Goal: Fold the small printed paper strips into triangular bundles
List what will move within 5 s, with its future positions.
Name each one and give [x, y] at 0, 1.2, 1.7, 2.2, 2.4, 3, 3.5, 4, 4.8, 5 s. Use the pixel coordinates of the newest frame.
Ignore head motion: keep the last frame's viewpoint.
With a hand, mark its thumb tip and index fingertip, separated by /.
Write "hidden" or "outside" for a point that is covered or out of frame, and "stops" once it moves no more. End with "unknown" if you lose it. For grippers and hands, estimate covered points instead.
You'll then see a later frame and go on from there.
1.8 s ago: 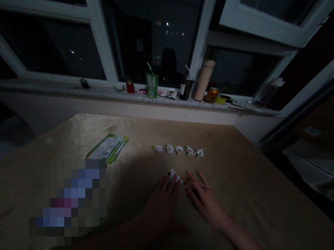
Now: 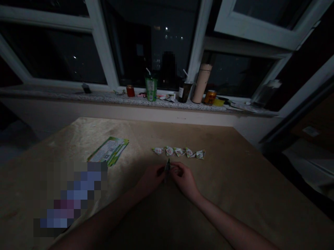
folded green and white printed paper: [168, 170] [170, 171] [173, 176] [174, 174] [173, 173] [173, 174] [175, 179] [173, 171] [169, 180] [169, 179]
left hand: [167, 172]/[172, 169] [166, 171]/[171, 167] [166, 179]/[175, 170] [168, 173]/[174, 169] [168, 173]/[172, 172] [171, 172]/[172, 175] [174, 175]/[172, 181] [171, 169]/[173, 169] [170, 170]/[170, 172] [169, 169]/[170, 171]
right hand: [171, 172]/[169, 165] [179, 170]/[173, 168] [173, 174]/[179, 171] [173, 177]/[174, 171] [173, 175]/[173, 172] [173, 175]/[172, 173] [174, 169]/[176, 174] [174, 169]/[177, 177] [171, 176]/[173, 183] [172, 174]/[172, 179]

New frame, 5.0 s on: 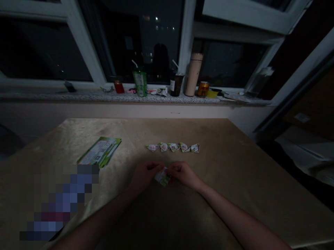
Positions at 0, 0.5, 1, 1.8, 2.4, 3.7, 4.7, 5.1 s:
folded green and white printed paper: [163, 176] [167, 168] [168, 166] [167, 163] [167, 164] [168, 169] [167, 171] [167, 168]
left hand: [163, 166]/[164, 167] [164, 165]/[166, 170] [164, 165]/[166, 171] [162, 165]/[164, 167] [165, 171]/[164, 167] [165, 167]/[165, 165] [164, 178]/[167, 172] [165, 177]/[167, 175]
right hand: [165, 171]/[167, 176] [169, 163]/[171, 169] [165, 173]/[164, 172] [166, 169]/[167, 171] [166, 171]/[165, 172] [172, 178]/[171, 163] [170, 177]/[169, 174] [168, 174]/[169, 174]

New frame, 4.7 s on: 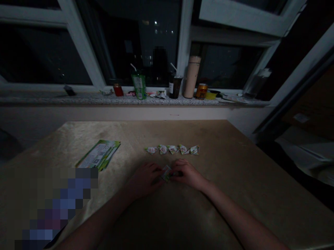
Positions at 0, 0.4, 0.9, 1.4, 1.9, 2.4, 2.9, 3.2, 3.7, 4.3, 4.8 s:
left hand: [163, 181]/[167, 175] [165, 180]/[167, 178] [162, 172]/[161, 171] [162, 169]/[161, 170] [161, 167]/[160, 170] [175, 201]/[172, 180] [178, 203]/[172, 176] [177, 204]/[172, 175] [177, 199]/[171, 173] stops
right hand: [170, 180]/[169, 176] [168, 177]/[169, 177] [169, 168]/[170, 170] [172, 167]/[174, 171] [171, 168]/[171, 170] [169, 166]/[170, 168] [167, 165]/[173, 169] [170, 165]/[173, 169] [173, 168]/[174, 171] [173, 170]/[177, 171] [174, 171]/[179, 171]

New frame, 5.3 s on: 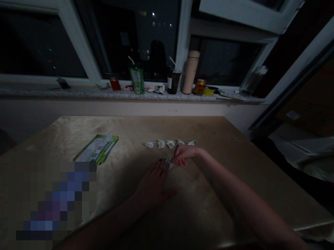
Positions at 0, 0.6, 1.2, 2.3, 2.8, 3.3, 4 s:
left hand: [176, 192]/[170, 166] [175, 189]/[169, 165] [173, 188]/[164, 166] [172, 193]/[160, 168] [168, 192]/[161, 169] [169, 192]/[166, 166] [169, 195]/[168, 165]

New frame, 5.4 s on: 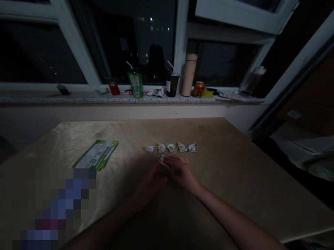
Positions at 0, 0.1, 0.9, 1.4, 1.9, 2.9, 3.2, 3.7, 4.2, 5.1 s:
folded green and white printed paper: [163, 162] [162, 165] [166, 174] [168, 175] [168, 174] [167, 173] [167, 172] stops
left hand: [164, 178]/[164, 165] [163, 174]/[165, 166] [160, 182]/[167, 175] [159, 181]/[168, 179] [161, 177]/[168, 171] [158, 179]/[165, 179] [158, 176]/[164, 177] [163, 179]/[164, 173] [162, 170]/[161, 171] [174, 194]/[173, 175]
right hand: [168, 171]/[163, 162] [169, 172]/[162, 164] [168, 180]/[163, 177] [173, 182]/[168, 178] [173, 181]/[168, 177] [172, 182]/[171, 178] [172, 178]/[171, 177] [170, 171]/[174, 173] [171, 168]/[172, 171] [168, 167]/[172, 171]

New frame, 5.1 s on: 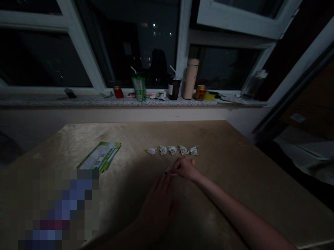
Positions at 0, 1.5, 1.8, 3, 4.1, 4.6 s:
left hand: [176, 197]/[175, 178] [180, 207]/[173, 176] [181, 206]/[174, 175] [180, 207]/[175, 175] [180, 204]/[175, 174] [179, 203]/[174, 174]
right hand: [170, 170]/[174, 173] [176, 172]/[174, 170] [181, 190]/[173, 174] [182, 185]/[176, 172] [180, 189]/[173, 174] [174, 181]/[171, 177]

